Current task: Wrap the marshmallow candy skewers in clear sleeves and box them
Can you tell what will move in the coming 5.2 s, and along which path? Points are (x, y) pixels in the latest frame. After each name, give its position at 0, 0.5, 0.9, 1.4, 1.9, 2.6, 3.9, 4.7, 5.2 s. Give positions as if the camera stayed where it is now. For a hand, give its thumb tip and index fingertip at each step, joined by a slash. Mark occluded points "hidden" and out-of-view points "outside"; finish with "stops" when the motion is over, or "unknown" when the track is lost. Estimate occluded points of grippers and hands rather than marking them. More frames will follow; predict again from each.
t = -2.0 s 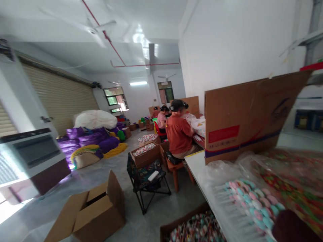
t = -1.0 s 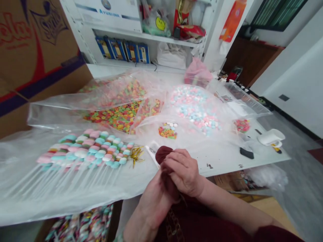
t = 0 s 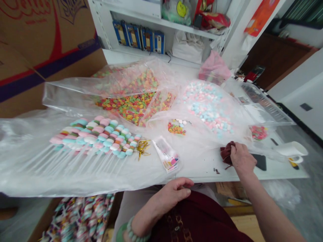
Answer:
dark brown cloth: (228, 154) (227, 157) (226, 160) stops
clear printed candy sleeve: hidden hidden hidden hidden (165, 155) (167, 154) (96, 223) (103, 213) (126, 184)
pastel marshmallow skewer: hidden hidden hidden hidden hidden hidden (90, 162) (94, 149) (136, 160)
left hand: (192, 193)/(195, 187) (186, 192)/(190, 186) (172, 193)/(177, 186) (155, 194)/(161, 187) (126, 205)/(133, 201) (140, 195)/(146, 200) (94, 207)/(104, 207) (99, 206)/(107, 202) (135, 180)/(135, 178)
right hand: (231, 146)/(232, 146) (214, 149)/(214, 148) (189, 145)/(187, 140) (178, 165)/(169, 160) (166, 148)/(168, 147) (171, 149)/(172, 147) (84, 173)/(90, 174) (90, 171)/(99, 172) (141, 189)/(147, 194)

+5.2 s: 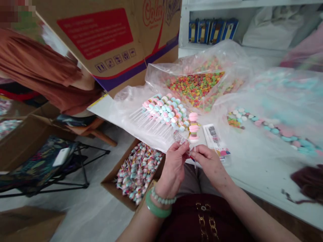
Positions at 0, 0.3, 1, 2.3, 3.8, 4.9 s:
clear printed candy sleeve: (182, 143) (184, 146) (153, 140) (165, 142) (169, 146) (174, 149)
pastel marshmallow skewer: (193, 128) (202, 129) (178, 148) (180, 153) stops
left hand: (190, 143)/(188, 142) (181, 142)/(182, 144) (150, 137)/(154, 139) (170, 142)/(170, 141) (173, 143)/(174, 144) (178, 148)/(179, 146)
right hand: (193, 153)/(196, 160) (203, 153)/(205, 162) (197, 169)/(196, 170) (197, 169)/(198, 175) (193, 170)/(196, 177) (193, 167)/(194, 171)

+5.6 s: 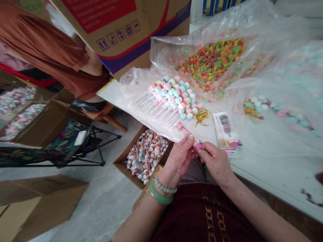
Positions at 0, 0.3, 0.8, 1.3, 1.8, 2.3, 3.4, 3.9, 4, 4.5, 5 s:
clear printed candy sleeve: (188, 135) (185, 136) (183, 136) (188, 137) (204, 131) (181, 127) (198, 129) (197, 129) (200, 129) (203, 205) (212, 158)
pastel marshmallow skewer: (190, 137) (186, 138) (183, 136) (188, 137) (204, 131) (181, 127) (198, 129) (197, 129) (200, 129) (203, 205) (212, 158)
gold twist tie: hidden hidden hidden hidden hidden hidden (190, 138) (186, 139) (189, 140) (189, 185) (185, 158)
left hand: (194, 137)/(195, 138) (193, 137)/(193, 138) (191, 136)/(198, 141) (203, 143)/(207, 139) (202, 145)/(202, 153) (179, 139)/(180, 144) (195, 141)/(193, 148) (194, 138)/(191, 149) (195, 140)/(193, 150) (190, 185)/(185, 187) (184, 158)/(184, 163)
right hand: (200, 150)/(199, 156) (204, 152)/(201, 143) (202, 152)/(196, 150) (200, 148)/(199, 152) (198, 135)/(204, 131) (207, 124)/(205, 127) (197, 142)/(187, 140) (193, 144)/(194, 136) (192, 148)/(192, 138) (203, 187)/(193, 185) (187, 156)/(192, 160)

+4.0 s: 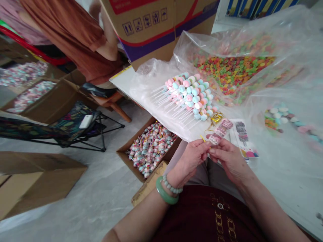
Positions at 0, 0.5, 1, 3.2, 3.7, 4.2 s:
clear printed candy sleeve: (220, 132) (222, 213) (238, 165) (187, 179) (170, 173) hidden
pastel marshmallow skewer: (220, 132) (222, 213) (238, 165) (187, 179) (173, 173) hidden
gold twist tie: (205, 141) (206, 189) (205, 160) hidden (179, 174) hidden
left hand: (214, 142)/(208, 152) (210, 189)/(205, 190) (206, 160)/(203, 165) (195, 170)/(203, 171) (175, 181)/(181, 174) (152, 145)/(150, 139)
right hand: (209, 150)/(207, 140) (220, 193)/(209, 189) (207, 158)/(212, 163) unknown

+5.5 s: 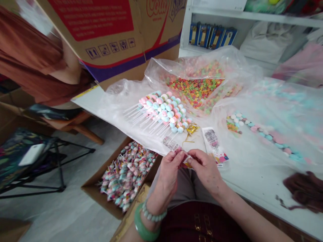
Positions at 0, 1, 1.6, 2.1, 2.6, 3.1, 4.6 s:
clear printed candy sleeve: (177, 151) (153, 149) (161, 141) (165, 139) (163, 141) (157, 140) (166, 141)
pastel marshmallow skewer: hidden (184, 126) (198, 135) (192, 149) (190, 148) (188, 150) (185, 154)
left hand: (183, 151)/(182, 151) (160, 146)/(161, 144) (164, 138)/(165, 139) (165, 136)/(166, 137) (165, 135)/(166, 137) (159, 138)/(160, 140) (171, 141)/(171, 140)
right hand: (191, 157)/(187, 155) (179, 136)/(180, 141) (212, 149)/(211, 149) (210, 166)/(206, 166) (207, 165)/(203, 165) (205, 165)/(201, 165) (204, 167)/(199, 166)

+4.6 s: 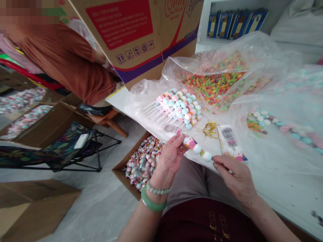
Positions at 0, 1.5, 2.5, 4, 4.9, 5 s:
clear printed candy sleeve: (179, 135) (183, 140) (188, 141) (203, 145) (191, 135) (198, 136)
pastel marshmallow skewer: (198, 149) (196, 150) (192, 144) (203, 145) (191, 135) (198, 136)
left hand: (184, 135)/(185, 134) (188, 140)/(187, 138) (196, 143)/(195, 140) (209, 153)/(211, 161) (192, 147)/(192, 150) (198, 147)/(197, 152)
right hand: (217, 163)/(212, 162) (210, 163)/(209, 166) (209, 161)/(207, 159) (205, 151)/(204, 144) (227, 138)/(225, 139) (217, 142)/(215, 145)

